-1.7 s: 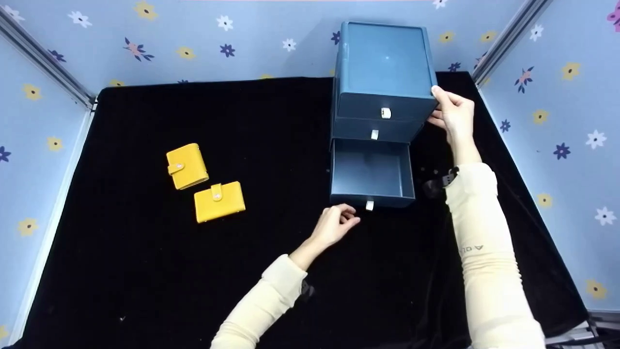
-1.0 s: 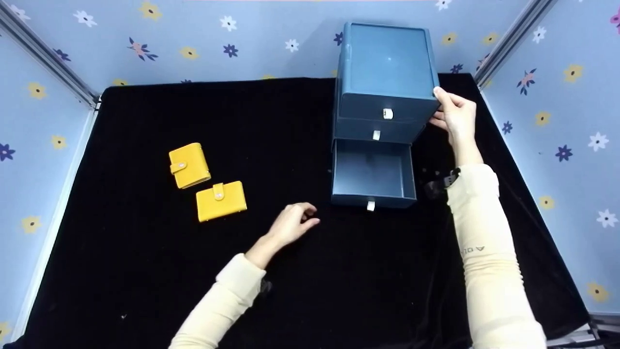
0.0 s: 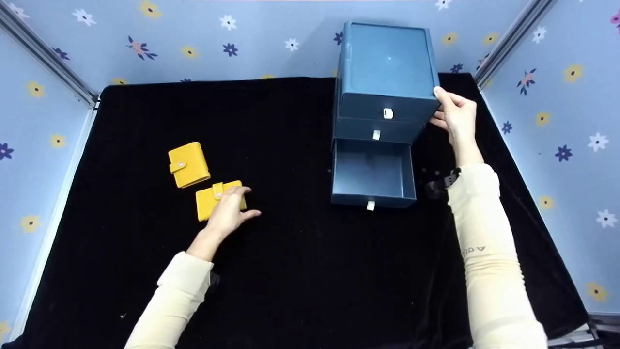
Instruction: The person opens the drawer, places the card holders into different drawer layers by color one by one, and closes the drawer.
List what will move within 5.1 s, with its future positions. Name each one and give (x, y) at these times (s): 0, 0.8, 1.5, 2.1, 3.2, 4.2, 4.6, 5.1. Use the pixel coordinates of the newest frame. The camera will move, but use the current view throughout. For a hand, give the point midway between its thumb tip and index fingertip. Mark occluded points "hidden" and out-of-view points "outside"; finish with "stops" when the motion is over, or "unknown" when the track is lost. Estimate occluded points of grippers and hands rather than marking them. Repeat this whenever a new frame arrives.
yellow card holder: (219, 201) (225, 198) (224, 199) (225, 196) (265, 184) (319, 170) (339, 167) (364, 165)
left hand: (249, 196) (231, 194) (229, 193) (230, 189) (271, 177) (324, 165) (344, 162) (367, 160)

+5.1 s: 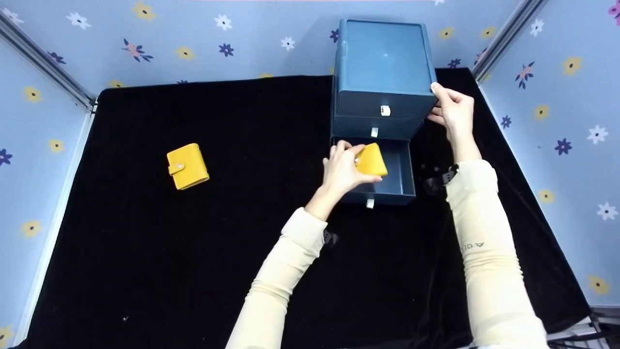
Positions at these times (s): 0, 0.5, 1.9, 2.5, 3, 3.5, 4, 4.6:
yellow card holder: (362, 163) (375, 162) (369, 175) stops
left hand: (365, 158) (377, 154) (320, 141) (274, 140) (240, 146) (207, 154) (188, 158) (188, 155)

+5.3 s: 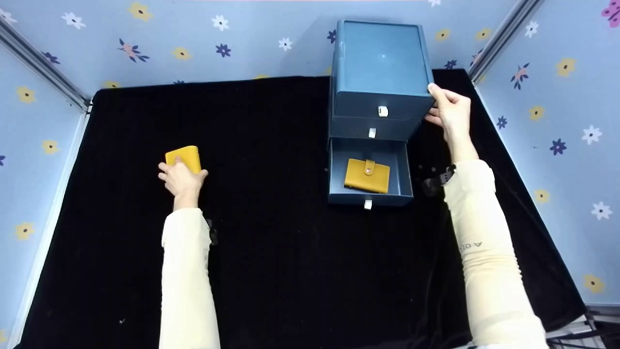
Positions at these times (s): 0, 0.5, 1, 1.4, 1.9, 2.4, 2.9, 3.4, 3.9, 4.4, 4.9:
yellow card holder: (184, 166) (190, 162) (206, 162) (224, 161) (249, 160) (279, 161) (308, 162) (332, 160) (355, 159) (363, 159) (362, 170)
left hand: (186, 161) (191, 157) (209, 157) (226, 158) (249, 157) (278, 161) (308, 162) (331, 160) (350, 160) (360, 158) (364, 157)

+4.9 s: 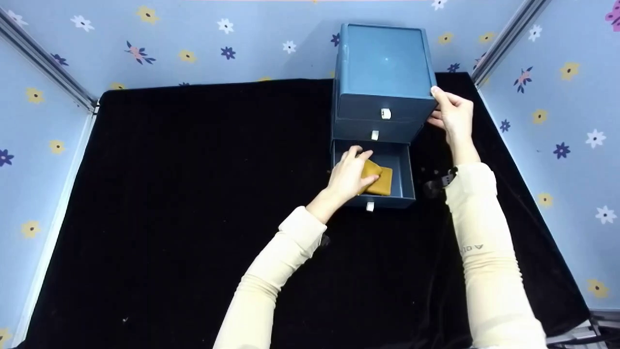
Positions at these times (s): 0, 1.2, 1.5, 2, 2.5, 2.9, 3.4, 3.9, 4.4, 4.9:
blue plastic drawer with white pull tab: (372, 175) (372, 175) (372, 175) (372, 175) (372, 175) (372, 174) (371, 174) (371, 167) (370, 159) (370, 154)
left hand: (367, 159) (371, 191) (366, 202) (363, 206) (368, 210) (368, 208) (368, 205) (367, 194) (365, 176) (364, 164)

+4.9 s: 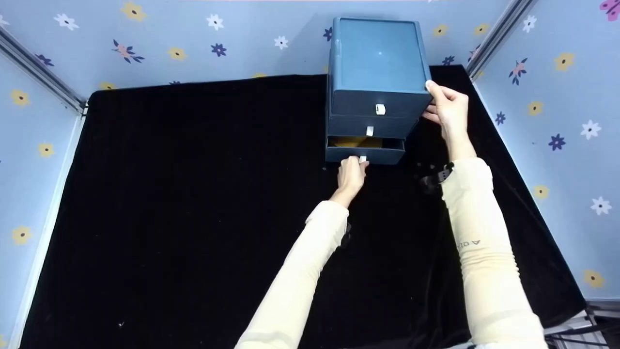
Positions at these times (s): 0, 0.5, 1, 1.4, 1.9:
left hand: (360, 161) (360, 149) (361, 147) (359, 152) (351, 156)

